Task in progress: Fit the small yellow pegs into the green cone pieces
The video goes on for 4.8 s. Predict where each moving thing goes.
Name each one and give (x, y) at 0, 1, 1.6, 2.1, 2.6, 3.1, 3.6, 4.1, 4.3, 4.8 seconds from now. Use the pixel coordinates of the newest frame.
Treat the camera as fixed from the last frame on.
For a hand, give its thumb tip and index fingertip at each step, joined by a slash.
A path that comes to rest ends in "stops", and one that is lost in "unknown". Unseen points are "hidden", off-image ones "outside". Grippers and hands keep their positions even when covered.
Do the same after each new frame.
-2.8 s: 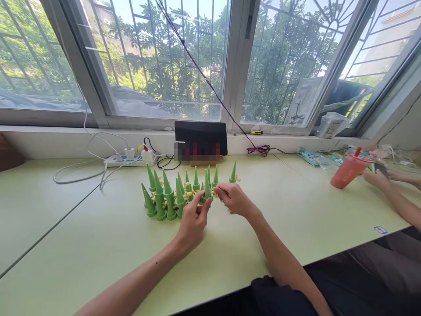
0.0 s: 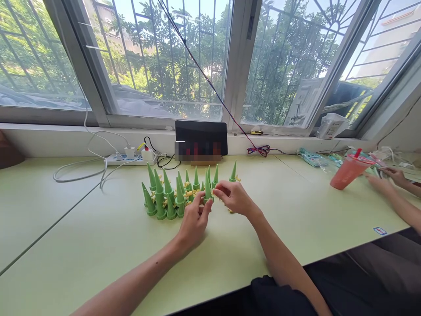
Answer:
right hand: (214, 191)/(219, 197) (216, 192)/(223, 202) (215, 190)/(221, 201) (212, 195)/(214, 194) (217, 188)/(228, 198) (217, 187)/(223, 198) (213, 194)/(213, 194) (216, 192)/(219, 201) stops

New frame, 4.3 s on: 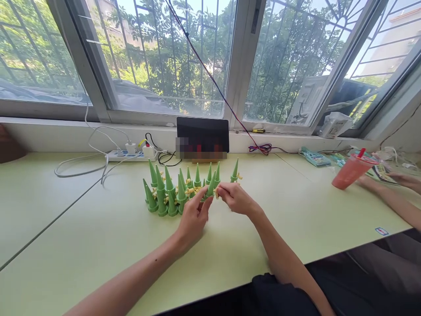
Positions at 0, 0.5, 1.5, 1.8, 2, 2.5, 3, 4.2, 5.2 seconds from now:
left hand: (212, 198)/(212, 190) (211, 197)/(212, 191) (209, 194)/(210, 203) (212, 197)/(212, 196) (213, 199)/(215, 191) (212, 198)/(214, 190) (210, 194)/(211, 200) (210, 192)/(210, 203) (215, 201)/(216, 200)
right hand: (217, 189)/(221, 199) (216, 188)/(220, 196) (213, 195)/(217, 198) (215, 191)/(220, 198) (218, 189)/(223, 198) (216, 187)/(219, 196) (215, 193)/(216, 196) (211, 195)/(214, 194) (215, 191)/(225, 199)

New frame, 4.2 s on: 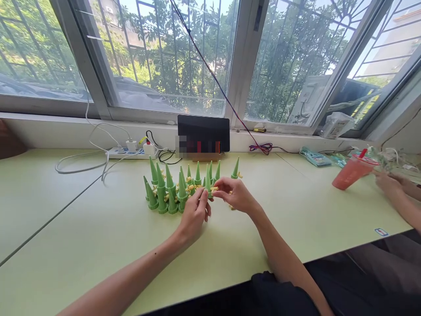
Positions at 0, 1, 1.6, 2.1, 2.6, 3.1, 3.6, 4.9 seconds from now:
left hand: (210, 191)/(211, 201) (216, 200)/(217, 198) (214, 196)/(217, 201) (217, 197)/(217, 201) (215, 198)/(215, 201) (214, 198)/(213, 202) (217, 196)/(216, 203) (217, 197)/(215, 193)
right hand: (212, 193)/(215, 192) (216, 190)/(225, 197) (212, 197)/(223, 199) (216, 195)/(225, 200) (216, 195)/(225, 200) (216, 194)/(224, 200) (214, 197)/(222, 201) (218, 186)/(226, 195)

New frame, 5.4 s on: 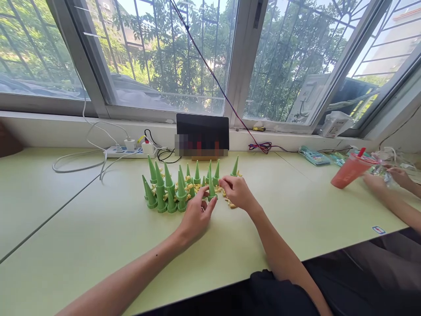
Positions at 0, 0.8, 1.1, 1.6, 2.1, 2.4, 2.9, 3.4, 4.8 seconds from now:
green plastic cone: (212, 190) (212, 201) stops
yellow peg: (218, 194) (219, 206) stops
small yellow peg: hidden hidden hidden hidden hidden hidden hidden (220, 188) (211, 187)
left hand: (217, 198)/(212, 189) (217, 203)/(214, 204) (217, 201)/(214, 203) (229, 226)/(220, 237) (229, 226)/(220, 237) (228, 225)/(221, 237) (228, 225)/(219, 236) (227, 226)/(218, 235) (210, 191)/(207, 202)
right hand: (220, 180)/(227, 191) (225, 174)/(227, 185) (225, 176)/(228, 186) (223, 186)/(217, 186) (222, 189)/(216, 189) (222, 190)/(217, 189) (222, 191)/(218, 191) (220, 190)/(219, 191) (211, 189)/(211, 192)

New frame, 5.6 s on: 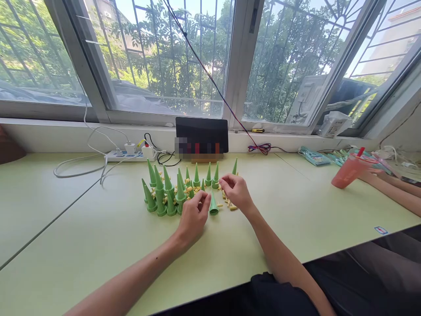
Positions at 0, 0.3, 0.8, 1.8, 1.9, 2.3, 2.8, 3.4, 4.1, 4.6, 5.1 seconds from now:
green plastic cone: (214, 205) (214, 205) (214, 207) (214, 209) (215, 209) (216, 210) (216, 211) (213, 204) (207, 198) stops
yellow peg: (220, 206) (220, 206) (220, 206) (222, 209) (222, 209) (222, 209) (223, 209) (219, 200) (213, 192) stops
small yellow peg: (220, 182) (221, 180) (221, 180) (220, 181) (220, 181) (220, 180) (219, 181) (219, 182) (217, 185) (218, 186) (213, 188)
left hand: (212, 196)/(209, 205) (213, 199)/(211, 204) (215, 204)/(214, 203) (219, 209)/(219, 208) (220, 210)/(219, 208) (222, 211)/(220, 208) (223, 215)/(220, 209) (216, 208)/(218, 200) (214, 200)/(209, 191) stops
right hand: (219, 180)/(220, 186) (221, 178)/(221, 184) (221, 178)/(221, 183) (220, 180)/(220, 184) (220, 180)/(220, 184) (219, 180)/(220, 185) (219, 180)/(220, 185) (219, 180)/(219, 185) (217, 185)/(219, 189) (217, 186)/(220, 190) (213, 189)/(214, 192)

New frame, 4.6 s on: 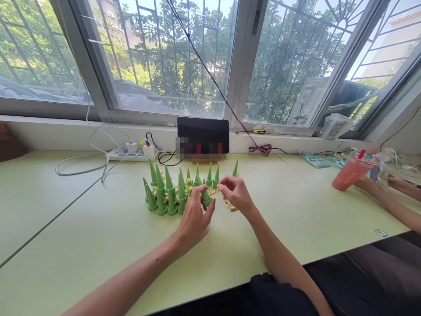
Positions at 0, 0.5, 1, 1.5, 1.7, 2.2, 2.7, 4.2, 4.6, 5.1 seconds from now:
right hand: (218, 186)/(221, 190) (214, 189)/(215, 192) (213, 191)/(212, 190) (213, 191)/(212, 190) (213, 191)/(212, 191) (212, 189)/(215, 195) (211, 191)/(213, 193) (209, 193)/(211, 195) stops

